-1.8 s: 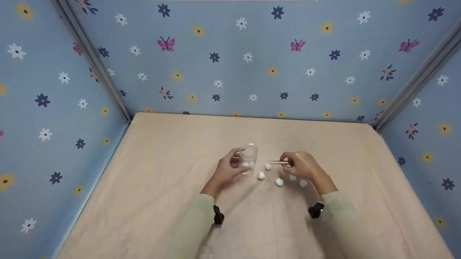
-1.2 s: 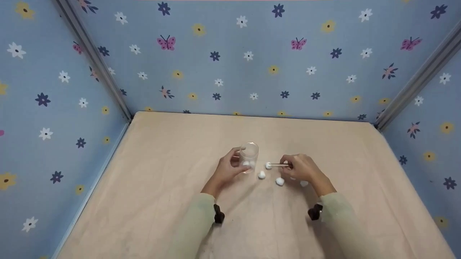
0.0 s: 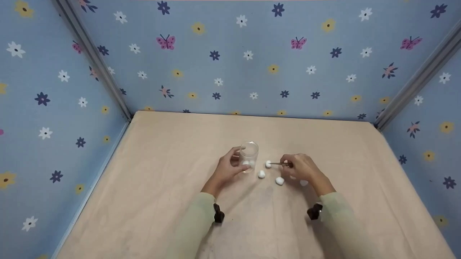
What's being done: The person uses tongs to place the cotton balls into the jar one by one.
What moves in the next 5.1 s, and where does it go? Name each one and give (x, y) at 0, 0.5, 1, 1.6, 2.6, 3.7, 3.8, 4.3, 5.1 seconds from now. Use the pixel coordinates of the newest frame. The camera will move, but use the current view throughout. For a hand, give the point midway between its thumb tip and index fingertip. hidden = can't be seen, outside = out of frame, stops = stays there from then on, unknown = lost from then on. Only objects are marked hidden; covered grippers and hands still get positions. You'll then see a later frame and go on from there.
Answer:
metal tweezers: (280, 164) (282, 158) (283, 151) (283, 148) (276, 143) (264, 144) (264, 144) (264, 145) (272, 146)
white cotton ball: (268, 164) (270, 157) (272, 150) (271, 146) (263, 140) (250, 142) (250, 142) hidden hidden
right hand: (276, 162) (280, 157) (282, 150) (281, 146) (274, 141) (262, 143) (263, 143) (263, 143) (271, 144)

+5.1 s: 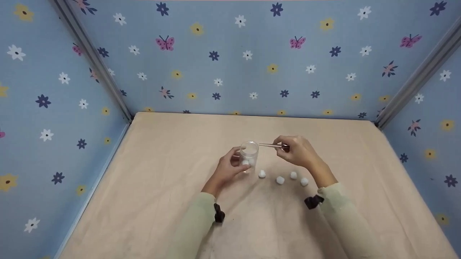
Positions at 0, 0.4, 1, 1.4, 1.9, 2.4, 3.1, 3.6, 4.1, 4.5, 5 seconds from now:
metal tweezers: (272, 145) (278, 147) (278, 154) (277, 159) (274, 167) (272, 171) (273, 173) (273, 173) (274, 171) (278, 165) (280, 156)
white cotton ball: (262, 174) (262, 174) (262, 174) (262, 174) (262, 174) (262, 174) (262, 174) (263, 175) (264, 174) (267, 166) (269, 158)
right hand: (271, 144) (276, 146) (276, 152) (274, 157) (272, 165) (271, 170) (271, 171) (271, 171) (273, 169) (276, 162) (279, 155)

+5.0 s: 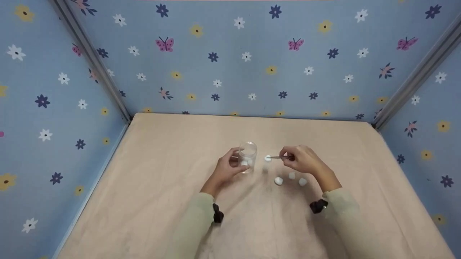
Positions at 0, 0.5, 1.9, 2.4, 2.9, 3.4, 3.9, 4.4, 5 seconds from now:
metal tweezers: (279, 157) (281, 151) (269, 143) (264, 144) (263, 145) (264, 145) (267, 146) (270, 148) (280, 154)
white cotton ball: (268, 158) (269, 152) (257, 143) (251, 144) (249, 145) hidden hidden hidden hidden
right hand: (277, 156) (279, 149) (267, 142) (261, 142) (260, 143) (261, 144) (264, 145) (269, 147) (277, 153)

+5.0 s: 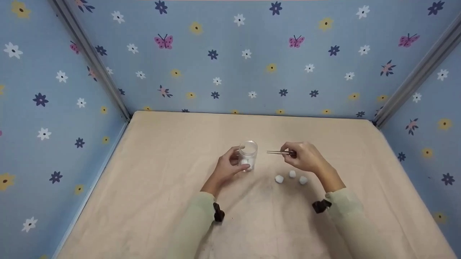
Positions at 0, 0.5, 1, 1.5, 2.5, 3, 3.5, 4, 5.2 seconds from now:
metal tweezers: (280, 153) (285, 158) (288, 160) (287, 170) (290, 177) (290, 178) (290, 177) (290, 172) (291, 154)
white cotton ball: (279, 179) (279, 179) (279, 179) (279, 179) (279, 179) (279, 179) (280, 180) (279, 174) (280, 155)
right hand: (278, 151) (283, 157) (286, 158) (284, 168) (286, 177) (286, 176) (286, 177) (288, 171) (288, 152)

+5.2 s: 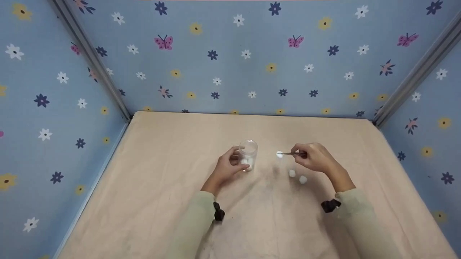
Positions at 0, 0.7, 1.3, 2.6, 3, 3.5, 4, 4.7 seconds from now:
metal tweezers: (291, 154) (287, 149) (283, 146) (266, 140) (263, 140) (263, 141) (264, 141) (270, 141)
white cotton ball: (279, 155) (276, 149) (271, 145) (254, 140) (249, 140) (247, 147) hidden hidden
right hand: (288, 152) (284, 147) (279, 143) (264, 139) (259, 139) (260, 140) (261, 140) (264, 139)

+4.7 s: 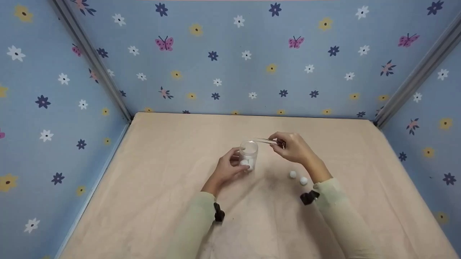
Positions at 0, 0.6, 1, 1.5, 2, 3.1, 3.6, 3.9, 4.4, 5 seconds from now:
metal tweezers: (270, 142) (275, 143) (280, 144) (289, 148) (297, 150) (303, 169) (304, 173) stops
right hand: (265, 140) (271, 140) (276, 142) (286, 147) (294, 149) (300, 167) (301, 172) stops

